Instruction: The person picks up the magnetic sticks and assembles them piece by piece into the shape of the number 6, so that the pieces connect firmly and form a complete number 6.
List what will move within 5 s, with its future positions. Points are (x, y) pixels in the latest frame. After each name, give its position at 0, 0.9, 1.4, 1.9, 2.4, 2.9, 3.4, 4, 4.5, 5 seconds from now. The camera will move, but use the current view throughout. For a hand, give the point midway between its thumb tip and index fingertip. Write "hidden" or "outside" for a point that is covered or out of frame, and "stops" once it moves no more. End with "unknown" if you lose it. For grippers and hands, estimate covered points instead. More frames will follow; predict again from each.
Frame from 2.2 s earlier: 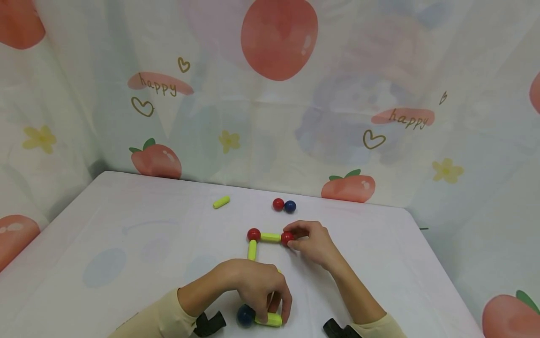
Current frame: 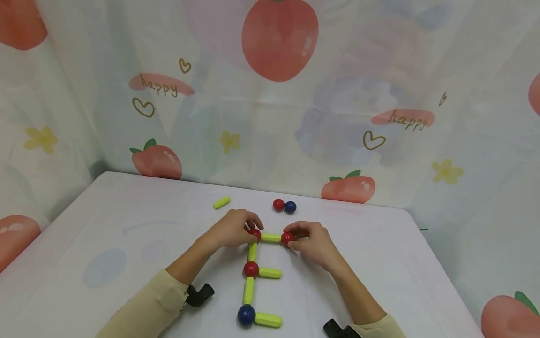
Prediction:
blue magnetic ball: (290, 207) (290, 207) (290, 207) (290, 206) (293, 209) (297, 214) (303, 221) (299, 246) (292, 268) (289, 273)
right hand: (296, 236) (297, 233) (302, 208) (298, 206) (301, 207) (305, 212) (310, 220) (304, 247) (296, 267) (293, 275)

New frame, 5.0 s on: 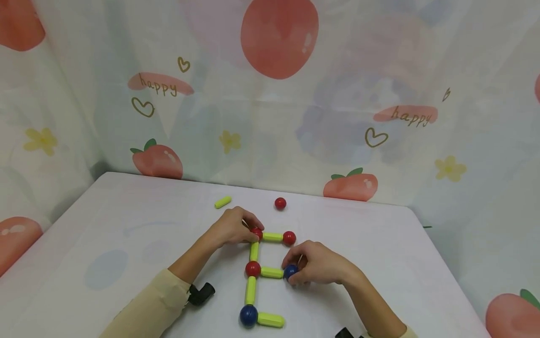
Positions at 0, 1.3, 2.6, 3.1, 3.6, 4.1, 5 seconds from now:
left hand: (270, 234) (270, 233) (270, 229) (270, 228) (266, 224) (235, 197) (239, 202)
right hand: (295, 275) (293, 275) (297, 245) (295, 230) stops

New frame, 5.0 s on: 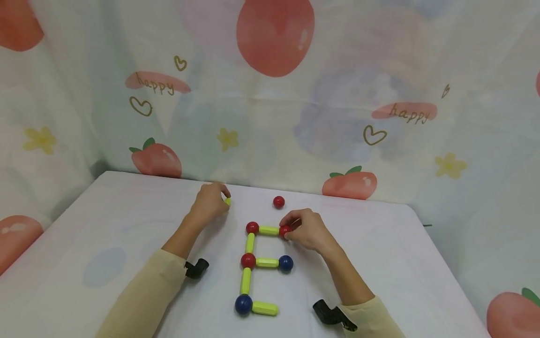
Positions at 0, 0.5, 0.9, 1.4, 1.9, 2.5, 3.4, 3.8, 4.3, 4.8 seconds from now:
yellow magnetic stick: (226, 201) (236, 217) (252, 233) (269, 252) (281, 274) (286, 282) stops
left hand: (237, 201) (250, 214) (265, 230) (282, 249) (293, 271) (298, 279) (297, 280) (298, 281) (298, 280) (293, 269)

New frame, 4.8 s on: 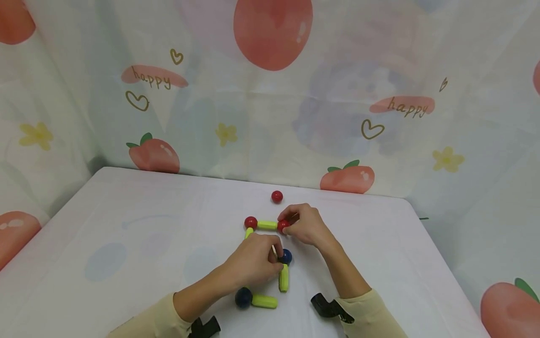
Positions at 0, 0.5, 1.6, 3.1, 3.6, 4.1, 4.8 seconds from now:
red magnetic ball: (277, 196) (277, 196) (277, 196) (278, 201) (281, 202) (283, 211) (281, 256)
left hand: (291, 263) (271, 230) (265, 224) stops
right hand: (291, 224) (291, 225) (290, 225) (287, 198) (289, 200) (292, 209) (288, 256)

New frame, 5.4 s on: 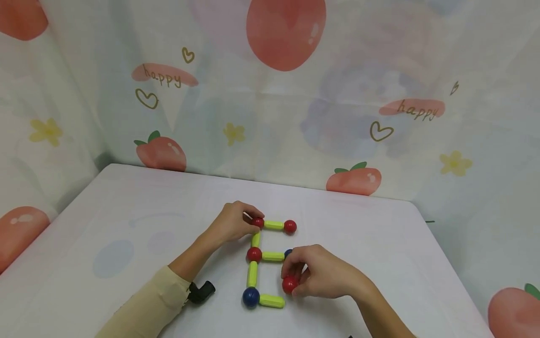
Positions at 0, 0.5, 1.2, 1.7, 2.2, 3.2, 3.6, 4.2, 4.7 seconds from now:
red magnetic ball: (290, 284) (292, 298) (292, 300) (293, 300) (293, 300) (292, 301) (290, 300) (290, 297) hidden
left hand: (271, 223) (271, 223) (272, 224) (270, 230) (264, 295) (264, 299) (262, 298) (262, 295) unknown
right hand: (297, 285) (299, 298) (298, 296) (301, 257) (298, 258) (297, 257) stops

